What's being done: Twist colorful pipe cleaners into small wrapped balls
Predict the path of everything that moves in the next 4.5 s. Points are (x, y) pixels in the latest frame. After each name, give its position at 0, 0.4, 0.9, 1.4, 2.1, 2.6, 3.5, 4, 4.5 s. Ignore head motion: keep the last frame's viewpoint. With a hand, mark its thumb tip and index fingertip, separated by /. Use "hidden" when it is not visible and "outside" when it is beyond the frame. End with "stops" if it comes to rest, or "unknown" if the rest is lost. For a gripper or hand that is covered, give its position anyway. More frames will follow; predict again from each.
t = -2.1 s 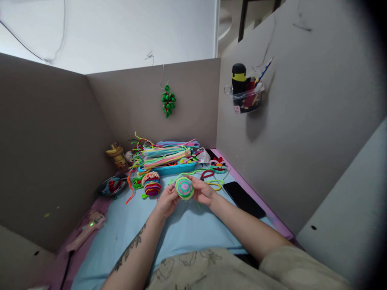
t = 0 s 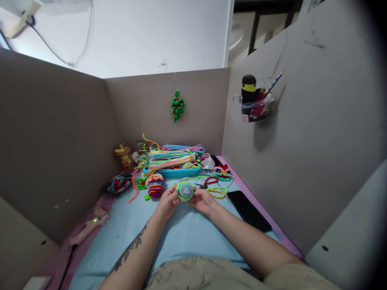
green and pastel pipe cleaner ball: (185, 191) (186, 199) (183, 202) (182, 196) (183, 204) (185, 195) stops
left hand: (179, 190)/(182, 184) (180, 190)/(183, 187) (180, 191)/(180, 187) (177, 188)/(177, 184) (181, 193)/(183, 192) (189, 201)/(184, 184) (189, 198)/(178, 183) stops
right hand: (192, 194)/(189, 188) (189, 189)/(189, 184) (185, 197)/(183, 192) (189, 191)/(187, 189) (189, 195)/(189, 191) (191, 191)/(193, 187) (195, 165)/(194, 162) (185, 168)/(185, 169) (221, 146)/(219, 143)

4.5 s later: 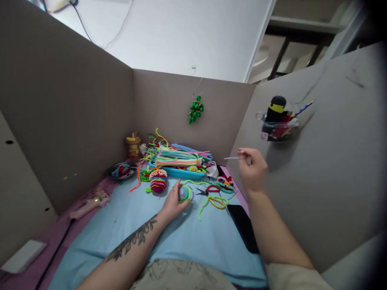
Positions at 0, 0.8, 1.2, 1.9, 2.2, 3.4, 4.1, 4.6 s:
short lavender pipe cleaner: (235, 159) (194, 195) hidden hidden hidden (194, 191) stops
left hand: (189, 201)/(181, 180) (190, 200)/(181, 180) (190, 200)/(182, 180) (190, 201)/(185, 183) (191, 201)/(189, 186) stops
right hand: (236, 156)/(234, 153) (196, 197)/(192, 196) (196, 197)/(193, 198) (195, 198)/(193, 197) (195, 198)/(193, 199) (197, 197)/(194, 198) (193, 200)/(194, 200) (196, 199)/(194, 202)

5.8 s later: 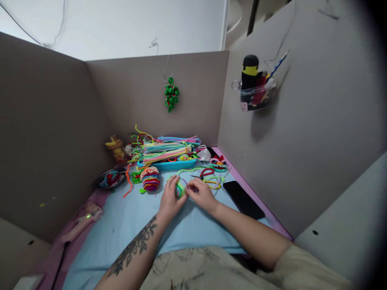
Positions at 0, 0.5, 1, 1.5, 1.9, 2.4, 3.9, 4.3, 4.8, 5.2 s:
green and pastel pipe cleaner ball: (180, 189) (180, 188) (180, 189) (180, 189) (181, 189) (186, 197) (186, 191) (184, 190) stops
left hand: (185, 193)/(180, 178) (186, 193)/(179, 177) (186, 194)/(179, 177) (185, 194)/(178, 177) (186, 194)/(179, 178) (183, 191)/(185, 190) (182, 191)/(185, 186) (185, 192)/(188, 187) (183, 191)/(186, 187) (184, 191)/(186, 190)

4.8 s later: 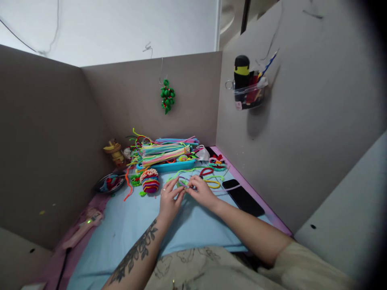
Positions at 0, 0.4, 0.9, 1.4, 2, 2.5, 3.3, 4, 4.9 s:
short lavender pipe cleaner: (183, 179) (183, 180) (180, 181) (183, 179) (180, 182) (187, 188) (186, 186) hidden hidden
long lavender pipe cleaner: hidden hidden hidden hidden hidden hidden (193, 182) (196, 183) (214, 202)
left hand: (183, 191)/(185, 188) (184, 191)/(186, 191) (179, 191)/(182, 191) (180, 189)/(173, 177) (178, 192)/(175, 177) (186, 199)/(183, 180) (186, 199)/(183, 179) (186, 196)/(183, 181) (184, 194)/(183, 180)
right hand: (187, 189)/(188, 190) (186, 190)/(189, 192) (185, 197)/(184, 193) (186, 186)/(189, 185) (188, 191)/(183, 189) (191, 181)/(188, 179) (184, 189)/(186, 191) stops

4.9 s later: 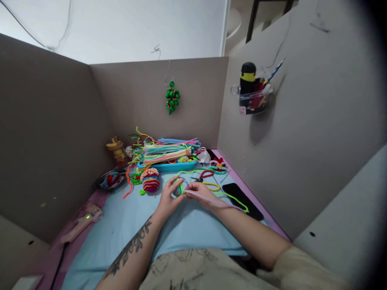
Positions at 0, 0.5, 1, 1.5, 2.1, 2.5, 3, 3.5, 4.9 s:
green and pastel pipe cleaner ball: (180, 189) (182, 190) (182, 189) (182, 189) (184, 191) (185, 189) (186, 188) (191, 185) (185, 192)
short lavender pipe cleaner: hidden hidden hidden hidden (181, 184) (183, 181) (185, 181) (190, 178) (184, 185)
long lavender pipe cleaner: (215, 204) (185, 157) (183, 158) (180, 157) (162, 167) (155, 171) (151, 178) (173, 189) (177, 199)
left hand: (185, 194)/(184, 180) (187, 195)/(184, 180) (187, 196)/(181, 179) (187, 196)/(180, 179) (173, 182)/(165, 179) (170, 181)/(163, 180) (152, 175)/(149, 173) (172, 186)/(176, 184) (179, 192)/(183, 189)
right hand: (186, 192)/(188, 194) (185, 191)/(188, 193) (185, 191)/(186, 192) (184, 188)/(187, 193) (186, 195)/(189, 197) (186, 189)/(187, 192) (188, 191)/(190, 193) (193, 187)/(195, 189) (186, 192)/(187, 195)

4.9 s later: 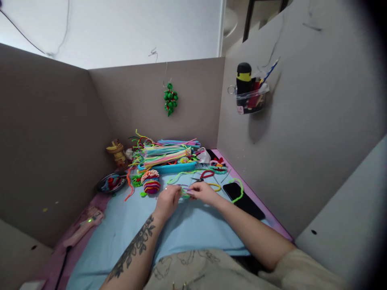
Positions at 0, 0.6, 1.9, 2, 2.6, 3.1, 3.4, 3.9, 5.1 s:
long lavender pipe cleaner: (178, 201) (189, 201) (171, 210) (166, 209) (165, 193) (166, 198) (162, 190) (166, 188) (160, 188)
left hand: (180, 193)/(184, 190) (184, 195)/(189, 193) (181, 192)/(183, 190) (182, 192)/(184, 190) (183, 194)/(183, 194) (185, 196)/(184, 199) (182, 194)/(180, 198) (184, 195)/(180, 192) (182, 189)/(182, 190)

